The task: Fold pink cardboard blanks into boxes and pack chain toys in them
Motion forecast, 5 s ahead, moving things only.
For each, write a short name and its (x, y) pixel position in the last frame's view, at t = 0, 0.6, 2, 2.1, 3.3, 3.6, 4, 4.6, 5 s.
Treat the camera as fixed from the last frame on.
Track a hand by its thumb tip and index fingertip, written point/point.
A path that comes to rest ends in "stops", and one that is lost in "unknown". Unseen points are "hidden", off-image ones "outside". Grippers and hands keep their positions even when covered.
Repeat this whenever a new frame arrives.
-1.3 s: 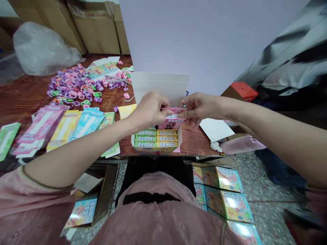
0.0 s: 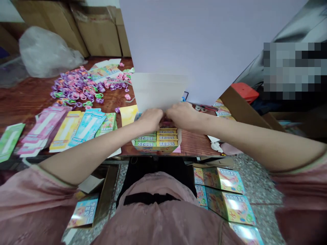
small pink cardboard box: (166, 123) (166, 114) hidden hidden hidden hidden hidden hidden hidden
left hand: (161, 124)/(160, 124) (141, 110)/(154, 116) (147, 118)/(144, 115) (146, 118)/(145, 115) (143, 128)/(149, 128) (139, 135)/(147, 133) (140, 143)/(147, 138) (149, 148)/(152, 136) (148, 145)/(151, 135)

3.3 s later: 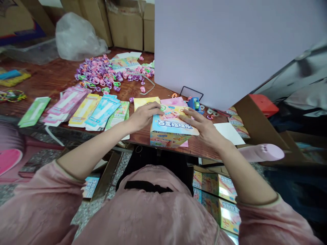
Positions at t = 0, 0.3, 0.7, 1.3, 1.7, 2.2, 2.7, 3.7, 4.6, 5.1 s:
left hand: (156, 117)/(162, 117) (153, 122)/(160, 122) (153, 129)/(159, 125) (160, 135)/(164, 125) (159, 132)/(164, 124) (158, 132)/(164, 126) (159, 131)/(166, 128) (168, 139)/(172, 134) (169, 136)/(175, 134) (169, 135)/(175, 134)
right hand: (185, 129)/(178, 117) (184, 140)/(177, 119) (181, 147)/(177, 118) (180, 139)/(175, 120) (181, 135)/(175, 121) (187, 135)/(183, 132) (189, 136)/(183, 134) (192, 142)/(181, 134) (198, 107)/(199, 111) (199, 109)/(199, 112)

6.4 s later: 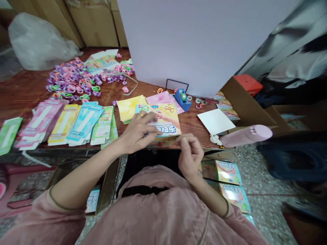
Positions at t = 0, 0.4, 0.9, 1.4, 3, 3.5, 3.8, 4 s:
colorful printed display box: (159, 122) (159, 125) (159, 124) (158, 124) (154, 126) (252, 155) (237, 190) (228, 202)
strip of clear tape: (171, 142) (160, 138) (158, 136) hidden hidden hidden hidden hidden
left hand: (156, 133)/(162, 136) (165, 135)/(160, 136) (159, 129)/(155, 130) (160, 130)/(155, 126) (129, 120)/(116, 121) unknown
right hand: (186, 137)/(182, 143) (160, 142)/(158, 143) (156, 139)/(157, 150) (161, 137)/(163, 136) (171, 89)/(168, 109) (241, 199)/(255, 120) (231, 203)/(253, 169) (227, 207)/(246, 186)

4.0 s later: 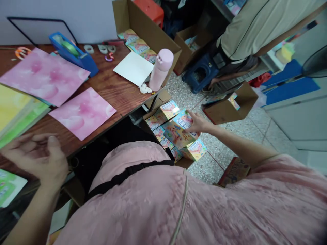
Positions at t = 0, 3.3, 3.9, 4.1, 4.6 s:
colorful printed display box: (181, 129) (186, 157) hidden hidden hidden
left hand: (54, 141)/(23, 140) (79, 143)/(81, 143) (86, 144)/(91, 144) (88, 144)/(92, 142) (91, 142)/(93, 139)
right hand: (182, 133)/(185, 111) (186, 149)/(190, 150) (130, 110)/(126, 106) (102, 117)/(99, 108) (109, 119)/(104, 118)

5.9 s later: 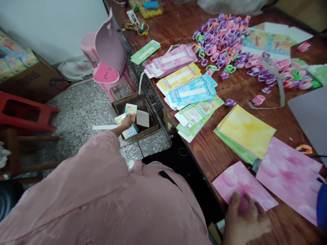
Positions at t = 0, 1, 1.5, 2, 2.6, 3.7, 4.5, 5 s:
colorful printed display box: (127, 127) hidden hidden hidden outside outside stops
purple chain toy: (230, 103) (230, 103) (230, 103) (230, 103) hidden hidden (232, 100) (235, 67)
right hand: (234, 195)/(248, 193) (298, 175)/(296, 168) (296, 138)/(291, 139) (293, 144)/(285, 145) (287, 147)/(278, 148) (288, 151)/(279, 153) stops

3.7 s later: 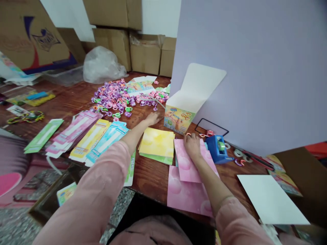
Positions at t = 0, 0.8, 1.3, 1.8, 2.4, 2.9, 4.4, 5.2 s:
pink chain toy: hidden hidden hidden hidden hidden (175, 164) hidden (231, 206)
purple chain toy: hidden (142, 128) (130, 110) (130, 111) (132, 111) (182, 152) hidden (239, 203)
green and white chain toy: hidden hidden hidden (131, 108) (134, 110) (190, 155) (238, 200) (225, 205)
left hand: (161, 118)/(160, 114) (142, 133)/(144, 130) (132, 112)/(130, 110) (132, 115)/(133, 111) (134, 114)/(133, 114) (191, 164)/(187, 153) (244, 207)/(242, 198) (215, 208)/(210, 196)
right hand: (185, 136)/(186, 138) (186, 136)/(187, 138) (185, 136)/(187, 139) (185, 136)/(186, 138) (185, 135)/(185, 136) (212, 143)/(200, 143) (247, 207)/(251, 204) (250, 213)/(246, 211)

